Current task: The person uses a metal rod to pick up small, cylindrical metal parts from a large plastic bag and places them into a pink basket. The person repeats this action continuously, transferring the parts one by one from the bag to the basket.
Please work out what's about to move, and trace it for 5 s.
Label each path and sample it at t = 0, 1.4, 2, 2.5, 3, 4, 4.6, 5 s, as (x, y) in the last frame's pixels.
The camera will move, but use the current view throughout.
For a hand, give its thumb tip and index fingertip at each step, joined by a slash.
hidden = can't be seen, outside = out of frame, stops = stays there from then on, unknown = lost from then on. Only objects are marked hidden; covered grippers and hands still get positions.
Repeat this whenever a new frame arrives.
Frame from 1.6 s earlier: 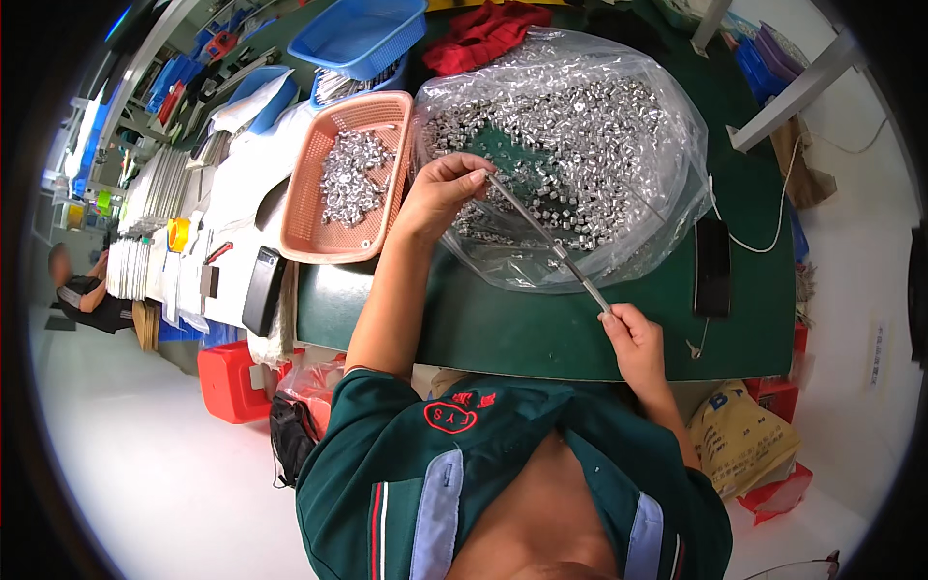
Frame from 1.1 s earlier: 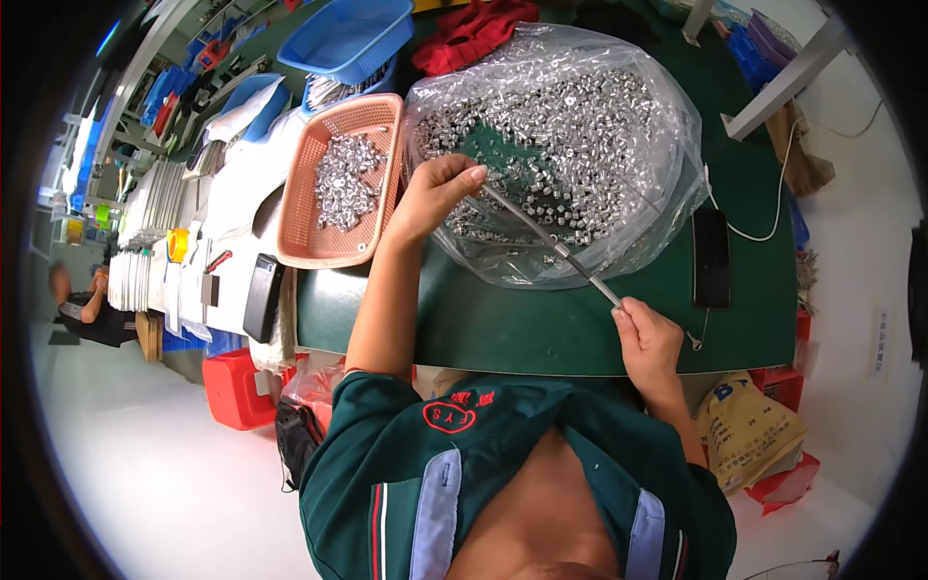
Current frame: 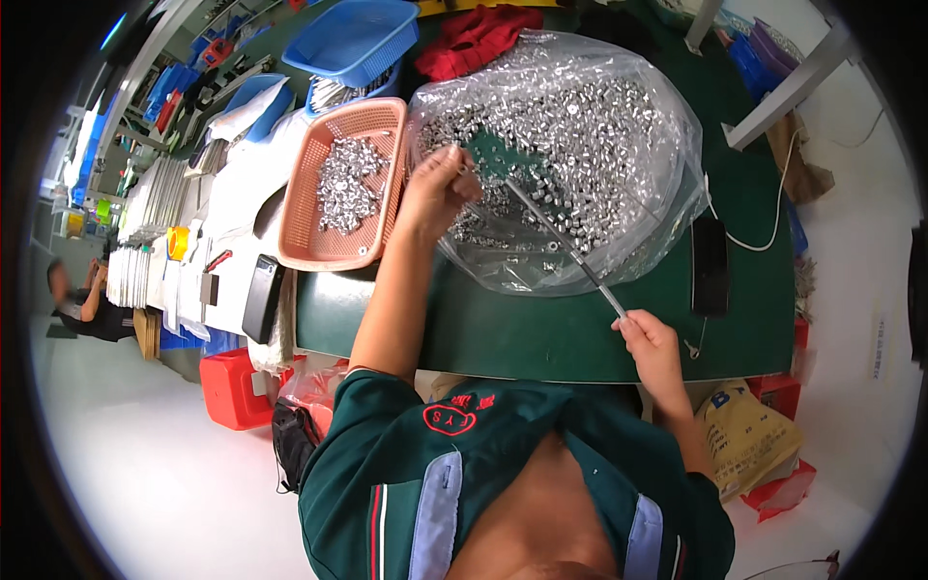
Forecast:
thin metal rod: (567, 248) (550, 256) (585, 226) (570, 232) (556, 240) (593, 215) (559, 240) (550, 249)
left hand: (454, 147)/(466, 165) (521, 214)/(523, 200) (534, 180)/(536, 172) (488, 148)/(501, 145) (494, 165)/(505, 161) (543, 161)/(540, 153) (487, 166)/(496, 159) (521, 213)/(520, 207)
right hand: (625, 322)/(618, 329) (613, 327)/(604, 340) (622, 310)/(614, 316) (616, 313)/(610, 318) (611, 317)/(608, 319) (622, 303)/(615, 306) (616, 318)/(615, 318) (610, 322)/(610, 324)

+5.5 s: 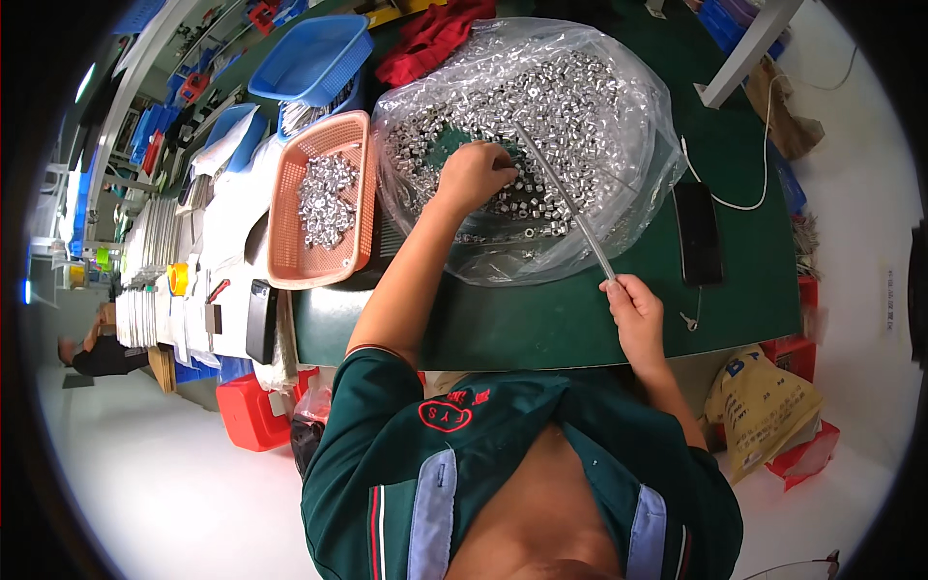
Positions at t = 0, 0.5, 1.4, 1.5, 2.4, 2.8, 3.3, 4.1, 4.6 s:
thin metal rod: (568, 200) (567, 199) (532, 233) (532, 234) (560, 204) (560, 204) (538, 232) (543, 208) (566, 204)
left hand: (512, 174)/(506, 165) (511, 181)/(506, 173) (452, 174)/(461, 168) (454, 175)/(463, 169) (493, 194)/(496, 180) (492, 188)/(495, 176) (451, 181)/(454, 171) (484, 182)/(482, 172) (511, 170)/(512, 160)

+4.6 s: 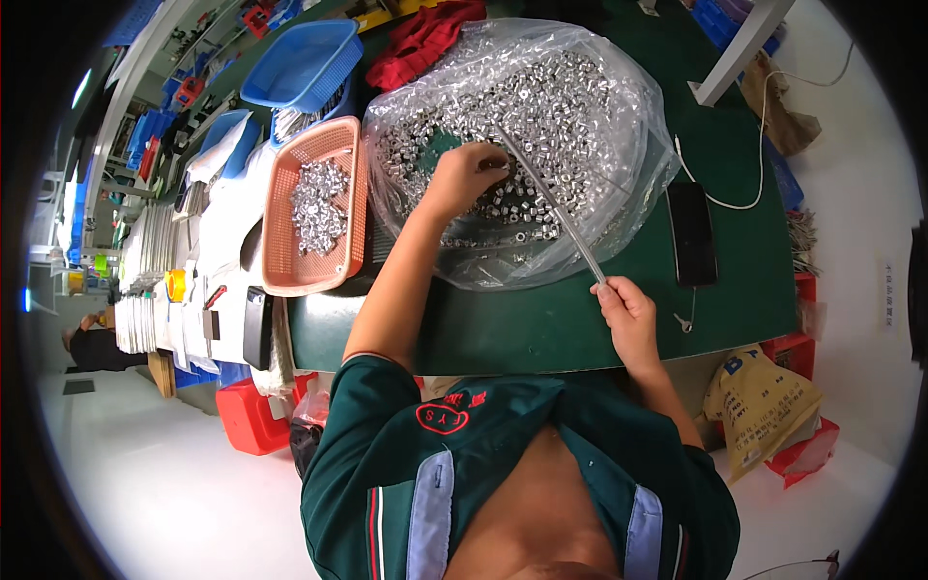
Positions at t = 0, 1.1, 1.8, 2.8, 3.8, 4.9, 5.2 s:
thin metal rod: (557, 207) (549, 207) (555, 204) (520, 236) (546, 204) (525, 233) (522, 213)
left hand: (501, 174)/(502, 164) (484, 177)/(481, 162) (482, 174)/(481, 164) (436, 176)/(449, 175) (499, 190)/(498, 180) (447, 178)/(444, 168) (498, 211)/(499, 183)

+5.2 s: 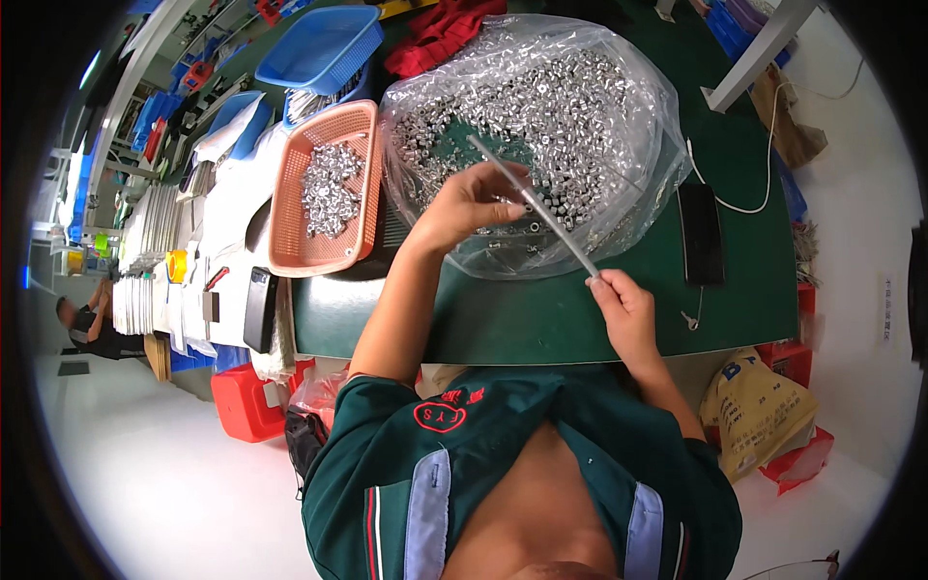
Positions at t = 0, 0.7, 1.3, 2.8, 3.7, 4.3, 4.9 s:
thin metal rod: (536, 203) (561, 192) (541, 224) (545, 213) (555, 207) (549, 219) (538, 225)
small cylindrical metal part: hidden hidden hidden (439, 144) (452, 153) (458, 163) (463, 164)
left hand: (514, 199)/(516, 172) (498, 170)/(501, 159) (464, 166)/(471, 160) (421, 141)/(445, 135) (437, 151)/(449, 150) (443, 156)/(456, 152) (454, 159)/(460, 151)
right hand: (596, 283)/(593, 281) (606, 277)/(603, 276) (608, 290)/(612, 287) (601, 290)/(598, 293) (609, 293)/(604, 298) (608, 298)/(605, 298) (603, 299)/(606, 295)

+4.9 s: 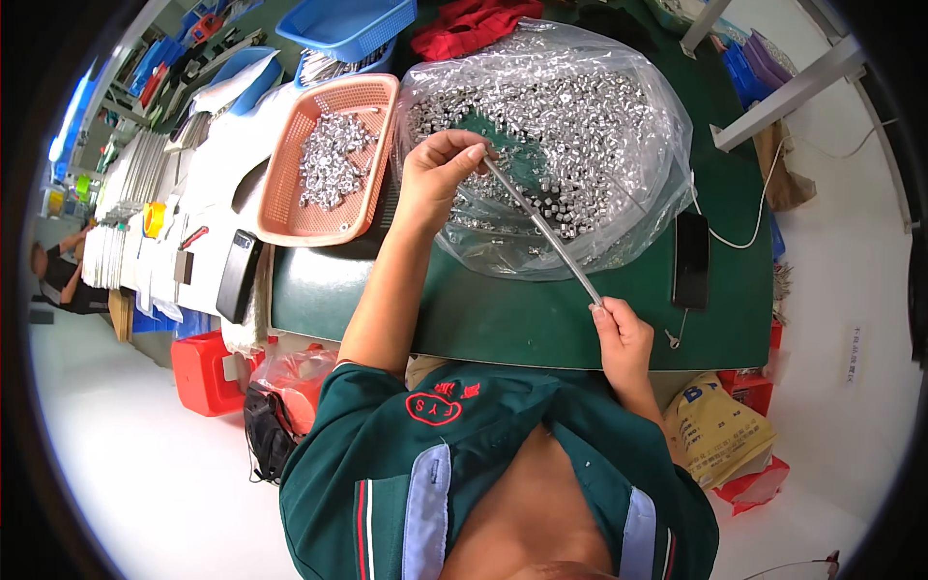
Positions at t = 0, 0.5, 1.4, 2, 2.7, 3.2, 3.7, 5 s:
thin metal rod: (544, 229) (543, 228) (538, 221) (531, 200) (575, 213) (550, 222) (540, 230) (561, 216)
small cylindrical metal part: (484, 157) (483, 153) (484, 144) (519, 175) hidden hidden hidden hidden
left hand: (478, 150)/(483, 143) (479, 144)/(483, 147) (477, 134)/(481, 144) (513, 174)/(528, 178) (516, 193)/(514, 181) (470, 146)/(479, 139) (482, 156)/(486, 146) (508, 203)/(503, 192)
right hand: (597, 309)/(599, 306) (595, 308)/(595, 306) (583, 297)/(583, 306) (578, 287)/(570, 305) (602, 295)/(593, 305) (593, 304)/(586, 313) (586, 307)/(580, 314) (598, 301)/(590, 310)

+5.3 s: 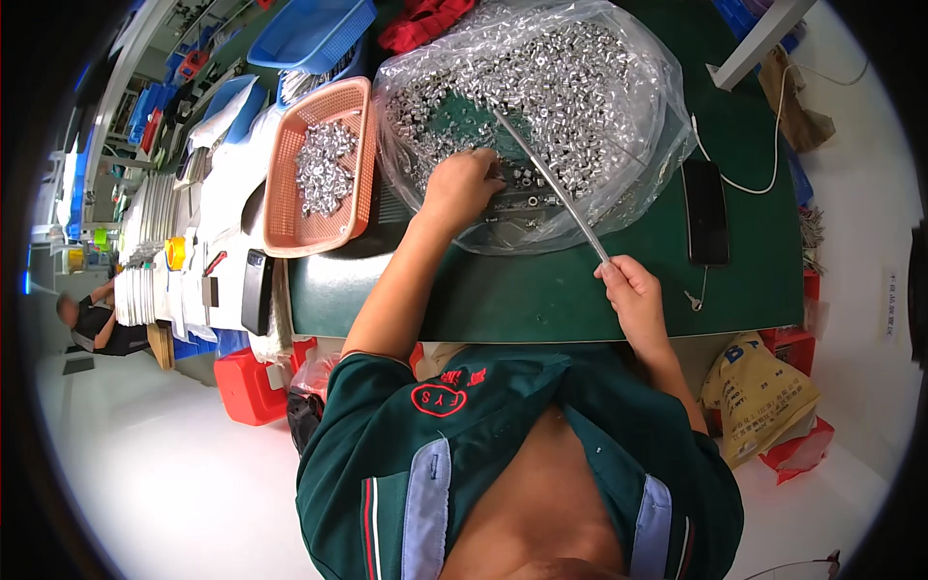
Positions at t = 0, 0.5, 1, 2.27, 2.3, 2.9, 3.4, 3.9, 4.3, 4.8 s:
thin metal rod: (554, 184) (548, 193) (527, 205) (533, 205) (533, 206) (566, 176) (567, 188) (539, 207) (539, 198) (535, 191)
small cylindrical metal part: hidden hidden hidden hidden hidden hidden (490, 146) (467, 142) (501, 156) (491, 137)
left hand: (497, 183)/(491, 170) (427, 136)/(444, 129) (443, 139)/(454, 140) (438, 141)/(455, 134) (438, 142)/(456, 135) (507, 166)/(504, 160) (482, 140)/(486, 143) (455, 143)/(454, 142) (490, 152)/(488, 138) (483, 135)/(503, 141)

